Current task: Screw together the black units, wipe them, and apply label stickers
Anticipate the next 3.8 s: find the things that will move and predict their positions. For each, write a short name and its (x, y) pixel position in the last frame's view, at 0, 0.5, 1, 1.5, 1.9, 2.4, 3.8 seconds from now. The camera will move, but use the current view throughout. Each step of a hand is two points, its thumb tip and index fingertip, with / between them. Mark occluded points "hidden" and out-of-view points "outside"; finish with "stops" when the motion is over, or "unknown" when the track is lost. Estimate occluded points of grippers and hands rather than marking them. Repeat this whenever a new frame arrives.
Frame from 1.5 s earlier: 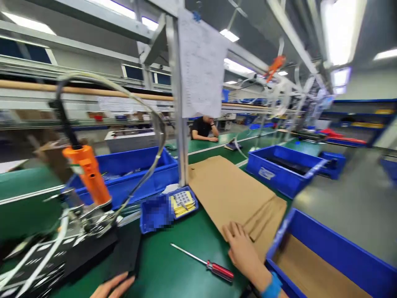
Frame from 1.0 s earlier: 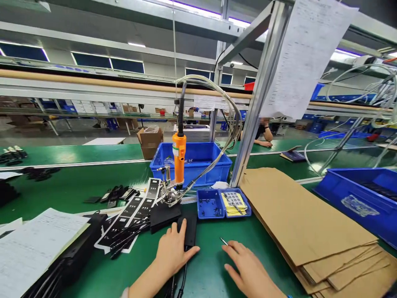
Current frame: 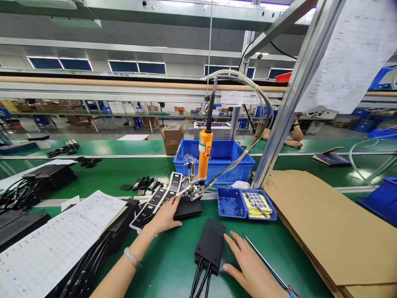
orange electric screwdriver: (204, 155) (204, 155) (204, 155) (204, 155) (205, 154) (236, 150) (212, 173)
black unit with cables: (210, 245) (208, 251) (212, 246) (214, 246) (211, 244) (210, 235) (211, 234)
batch of black units with cables: (187, 207) (190, 220) (188, 217) stops
left hand: (179, 223)/(182, 194) (182, 237)/(180, 202) (219, 283)/(205, 237) (201, 274)/(209, 236) (198, 266)/(205, 243) (200, 255)/(206, 232) (206, 249)/(209, 231)
right hand: (228, 264)/(225, 235) outside/(201, 236) (235, 237)/(226, 224) (235, 229)/(229, 222) (198, 164)/(198, 154) (234, 150)/(220, 153) (201, 178)/(198, 180)

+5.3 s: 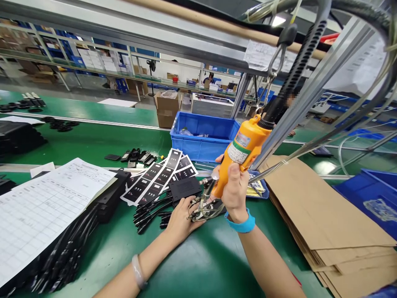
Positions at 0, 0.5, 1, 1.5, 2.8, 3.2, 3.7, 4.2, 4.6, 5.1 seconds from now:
orange electric screwdriver: (241, 154) (241, 164) (313, 118) (259, 149) (257, 163) (294, 127) (253, 149) (252, 153) (280, 128) (231, 148)
black unit with cables: (202, 210) (203, 213) (209, 209) (209, 209) (208, 208) (209, 213) (209, 214) (209, 213) (212, 213) (212, 214)
left hand: (203, 218)/(202, 203) (204, 219)/(203, 207) (180, 197)/(175, 183) (204, 222)/(205, 207) (202, 221)/(203, 205) (199, 227)/(205, 211) (198, 226)/(204, 211) (198, 227)/(204, 211) (202, 229)/(208, 211) (203, 228)/(210, 211)
right hand: (232, 161)/(219, 162) (231, 177)/(218, 174) (341, 124)/(280, 129) (266, 153)/(244, 153) (259, 172)/(241, 168) (297, 143)/(262, 137) (254, 153)/(236, 153) (252, 160)/(235, 160) (279, 144)/(248, 141) (228, 153)/(214, 152)

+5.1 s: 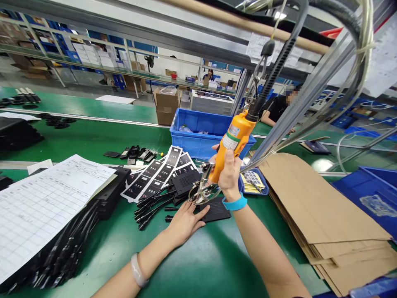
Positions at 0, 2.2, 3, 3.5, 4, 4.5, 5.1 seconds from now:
orange electric screwdriver: (232, 144) (289, 152) (256, 135) (228, 123) stops
batch of black units with cables: (187, 184) (187, 184) (181, 205) (197, 241) (192, 239) (209, 250) (212, 230)
left hand: (203, 224)/(210, 207) (199, 221)/(203, 198) (181, 210)/(180, 194) (183, 249)/(203, 229) (188, 268)/(181, 217) outside/(207, 220) (231, 280)/(212, 211)
right hand: (230, 148)/(216, 148) (284, 161)/(248, 156) (240, 152)/(238, 137) (226, 244)/(224, 204) (199, 271)/(213, 215) (213, 276)/(227, 226) outside/(246, 220)

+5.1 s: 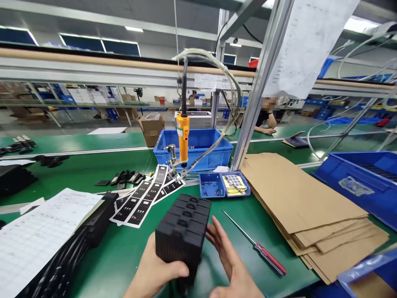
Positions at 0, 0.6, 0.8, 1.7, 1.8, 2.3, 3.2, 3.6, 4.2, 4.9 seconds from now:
batch of black units with cables: (183, 233) (188, 232) (188, 231) (189, 236) (188, 236) (191, 232) (194, 237) (199, 236) (202, 237) (205, 235)
left hand: (189, 269)/(184, 217) (174, 224)/(198, 234) (174, 223)/(196, 233) (179, 248)/(196, 247) (182, 250)/(193, 247) (182, 249)/(187, 245) (180, 241)/(189, 236) (182, 240)/(191, 232) (179, 248)/(184, 227) (186, 244)/(175, 221)
right hand: outside/(216, 220) (229, 261)/(217, 219) (225, 251)/(213, 223) (208, 240)/(198, 231) (207, 242)/(202, 225) (221, 235)/(208, 221) (201, 262)/(210, 221) (200, 265)/(211, 221) (202, 263)/(207, 232) (234, 230)/(227, 223)

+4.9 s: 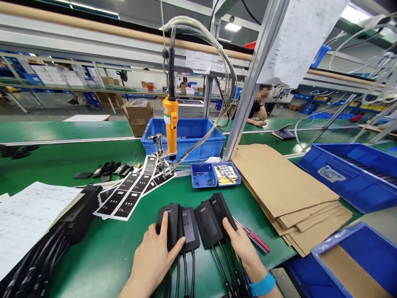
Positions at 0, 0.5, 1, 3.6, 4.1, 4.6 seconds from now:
batch of black units with cables: (195, 224) (180, 229) (180, 231) (175, 231) (173, 235) (173, 235)
white wiping cloth: hidden hidden hidden (216, 217) (144, 266) (202, 218)
right hand: (224, 218)/(218, 212) (222, 226)/(217, 215) (241, 220)/(240, 208) (223, 218)/(213, 207) (157, 289)/(141, 285) (202, 225)/(206, 207)

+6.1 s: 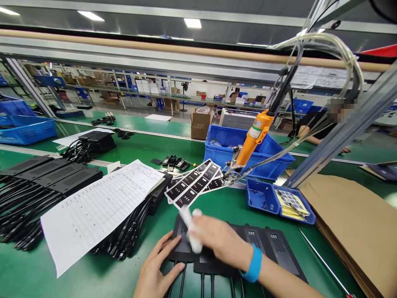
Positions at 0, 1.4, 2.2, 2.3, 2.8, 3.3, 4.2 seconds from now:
white wiping cloth: (192, 228) (205, 211) (204, 212) (204, 213) (203, 212) (201, 213) (202, 230)
left hand: (179, 259)/(180, 236) (198, 266)/(207, 255) (199, 265)/(206, 256) (199, 264)/(207, 256) (200, 263)/(206, 255) (199, 262)/(207, 256) (201, 263)/(205, 258)
right hand: (208, 229)/(192, 226) (208, 213)/(210, 215) (204, 216)/(207, 216) (204, 218)/(207, 216) (205, 222)/(206, 216) (205, 222)/(204, 217) (212, 240)/(197, 239)

